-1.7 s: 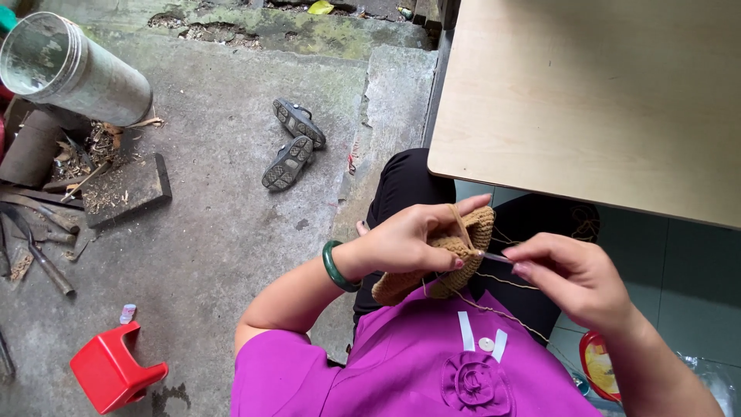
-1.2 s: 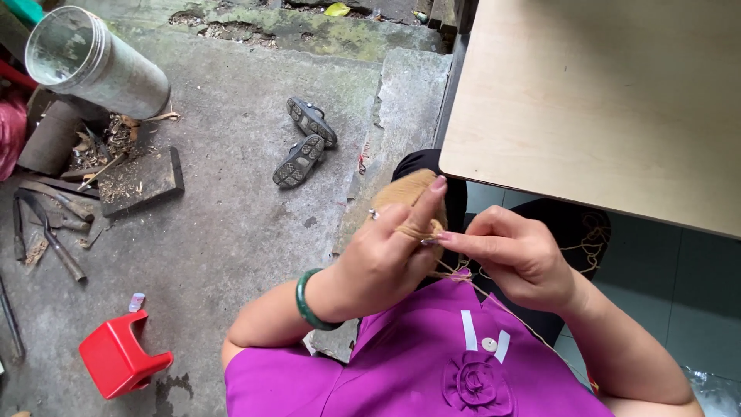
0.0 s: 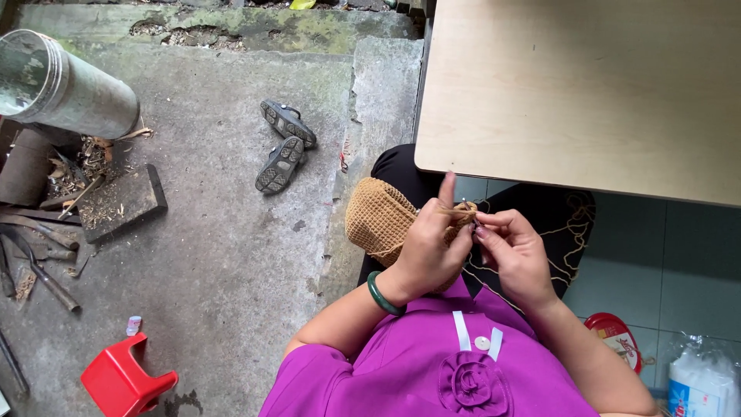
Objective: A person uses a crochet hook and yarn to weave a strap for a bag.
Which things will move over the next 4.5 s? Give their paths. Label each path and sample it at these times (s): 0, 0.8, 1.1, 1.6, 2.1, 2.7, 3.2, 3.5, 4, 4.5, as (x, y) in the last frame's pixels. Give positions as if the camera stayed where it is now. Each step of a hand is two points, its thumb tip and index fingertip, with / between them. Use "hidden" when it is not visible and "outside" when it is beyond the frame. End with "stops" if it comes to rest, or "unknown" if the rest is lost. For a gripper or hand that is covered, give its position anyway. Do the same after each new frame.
tan crocheted bag with working yarn: (394, 222) (397, 228) (399, 230) (403, 237) (402, 238) (398, 237) (409, 237) (411, 237) (409, 233) (407, 230)
pink-handled crochet hook: (486, 228) (498, 234) (502, 237) (504, 223) (508, 241) (502, 243) (504, 225) (498, 229) (510, 234) (494, 222)
left hand: (473, 226)/(458, 172) (466, 229)/(480, 173) (474, 238)/(494, 186) (471, 234)/(476, 173) (460, 244)/(496, 214) (458, 242)/(487, 216) (488, 236)/(487, 216) (473, 245)/(485, 227) (468, 236)/(495, 198) (486, 229)/(481, 182)
right hand: (481, 232)/(478, 218) (512, 248)/(494, 231) (501, 245)/(486, 221) (510, 226)/(499, 221) (520, 248)/(511, 238) (516, 248)/(506, 244) (501, 231)/(488, 212) (512, 236)/(491, 225) (522, 232)/(493, 217) (495, 228)/(493, 216)

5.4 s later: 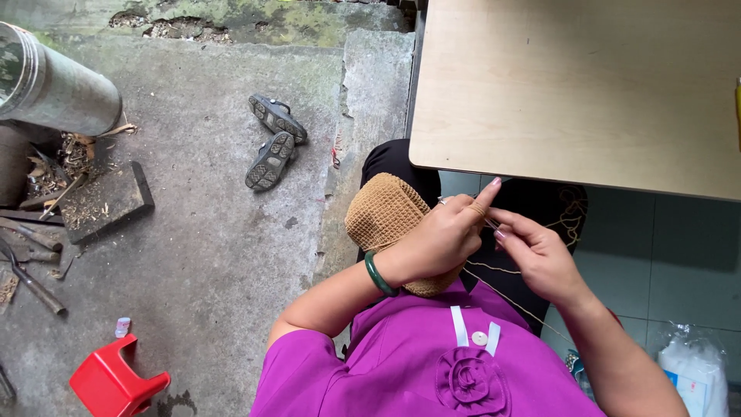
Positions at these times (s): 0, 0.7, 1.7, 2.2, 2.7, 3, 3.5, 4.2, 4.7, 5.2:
tan crocheted bag with working yarn: (399, 227) (400, 234) (399, 239) (394, 238) (399, 238) (405, 242) (404, 245) stops
pink-handled crochet hook: (498, 231) (506, 226) (488, 222) (501, 219) (479, 211) (488, 207) (502, 226) (494, 221) (503, 238) (500, 242)
left hand: (475, 226)/(500, 182) (464, 241)/(482, 229) (464, 231)/(476, 219) (462, 224)/(481, 199) (460, 214)/(456, 204) (459, 211)/(456, 200) (465, 224)/(489, 193) (471, 238)/(467, 173) (455, 245)/(482, 201) (454, 245)/(489, 203)
right hand: (500, 236)/(486, 212) (521, 229)/(508, 225) (506, 221)/(483, 214) (512, 217)/(486, 203) (475, 216)/(477, 202) (495, 216)/(483, 205) (512, 233)/(494, 216) (493, 225)/(490, 214) (526, 243)/(509, 234) (509, 248)/(498, 234)

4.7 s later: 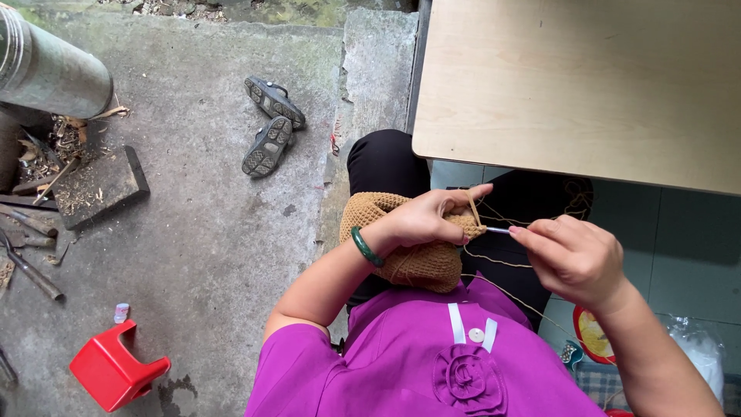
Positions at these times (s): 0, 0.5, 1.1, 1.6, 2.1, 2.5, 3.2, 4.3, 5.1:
tan crocheted bag with working yarn: (405, 241) (406, 243) (405, 244) (407, 241) (400, 241) (392, 230) (410, 238) (396, 236) (408, 249)
pink-handled crochet hook: (509, 232) (505, 235) (502, 233) (498, 223) (487, 234) (502, 232) (485, 225) (493, 232) (501, 231)
left hand: (459, 239)/(488, 193) (459, 239)/(495, 195) (451, 232)/(484, 221) (465, 232)/(473, 218) (462, 241)/(481, 186) (461, 229)/(482, 183) (470, 226)/(449, 162) (468, 227)/(476, 170) (462, 246)/(464, 177)
right hand: (532, 238)/(515, 228) (515, 241)/(503, 228) (522, 238)/(506, 229) (497, 232)/(481, 212) (514, 236)/(484, 229) (516, 232)/(482, 215) (482, 230)/(483, 213) (497, 235)/(479, 212) (516, 240)/(503, 231)

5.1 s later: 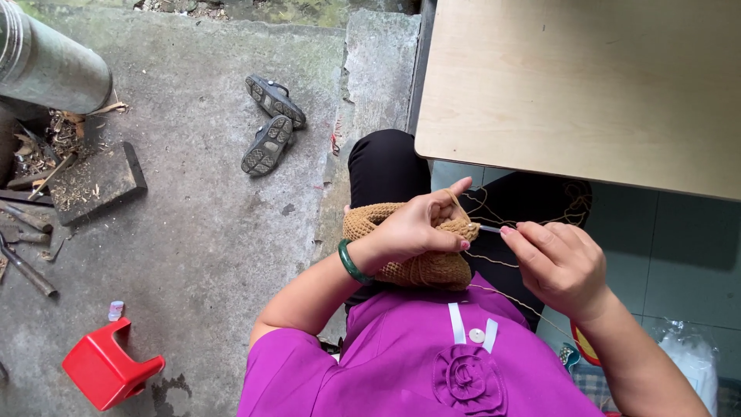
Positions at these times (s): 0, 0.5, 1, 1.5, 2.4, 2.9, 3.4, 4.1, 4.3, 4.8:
tan crocheted bag with working yarn: (409, 248) (410, 251) (407, 251) (401, 239) (415, 238) (395, 228) (404, 228) (425, 222) (419, 221) (417, 223)
pink-handled crochet hook: (502, 231) (503, 238) (503, 247) (482, 223) (488, 216) (489, 217) (477, 211) (473, 219) (472, 221) (467, 209)
left hand: (464, 246)/(466, 177) (460, 247)/(487, 194) (453, 249)/(488, 208) (470, 229)/(474, 209) (448, 212)/(450, 195) (453, 203)/(463, 172) (457, 203)/(453, 168) (453, 240)/(462, 230) (444, 259)/(457, 260) (473, 238)/(434, 173)
right hand: (517, 240)/(505, 231) (515, 247)/(507, 235) (520, 257)/(507, 243) (489, 235)/(478, 220) (496, 219)/(463, 206) (489, 224)/(462, 205) (482, 221)/(467, 206) (485, 236)/(460, 215) (484, 227)/(458, 205) (485, 222)/(460, 200)

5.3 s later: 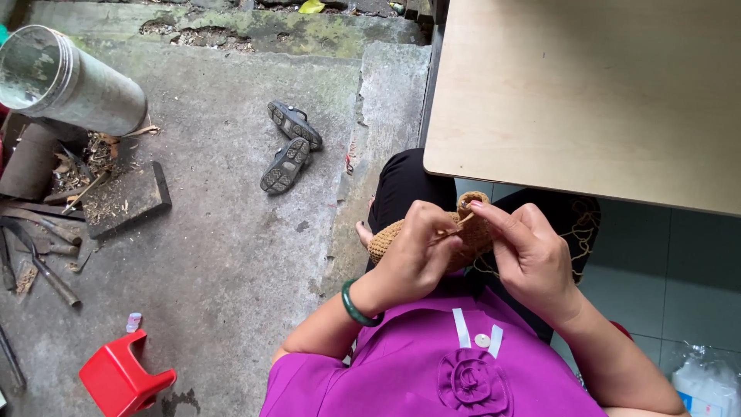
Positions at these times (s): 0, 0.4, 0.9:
tan crocheted bag with working yarn: (431, 239) (437, 238) (453, 244)
pink-handled crochet hook: (477, 217) (499, 238) (504, 249)
left hand: (458, 241)/(457, 225) (470, 230)/(477, 203) (469, 232)/(490, 200)
right hand: (497, 228)/(474, 205) (490, 239)/(497, 202) (500, 252)/(509, 209)

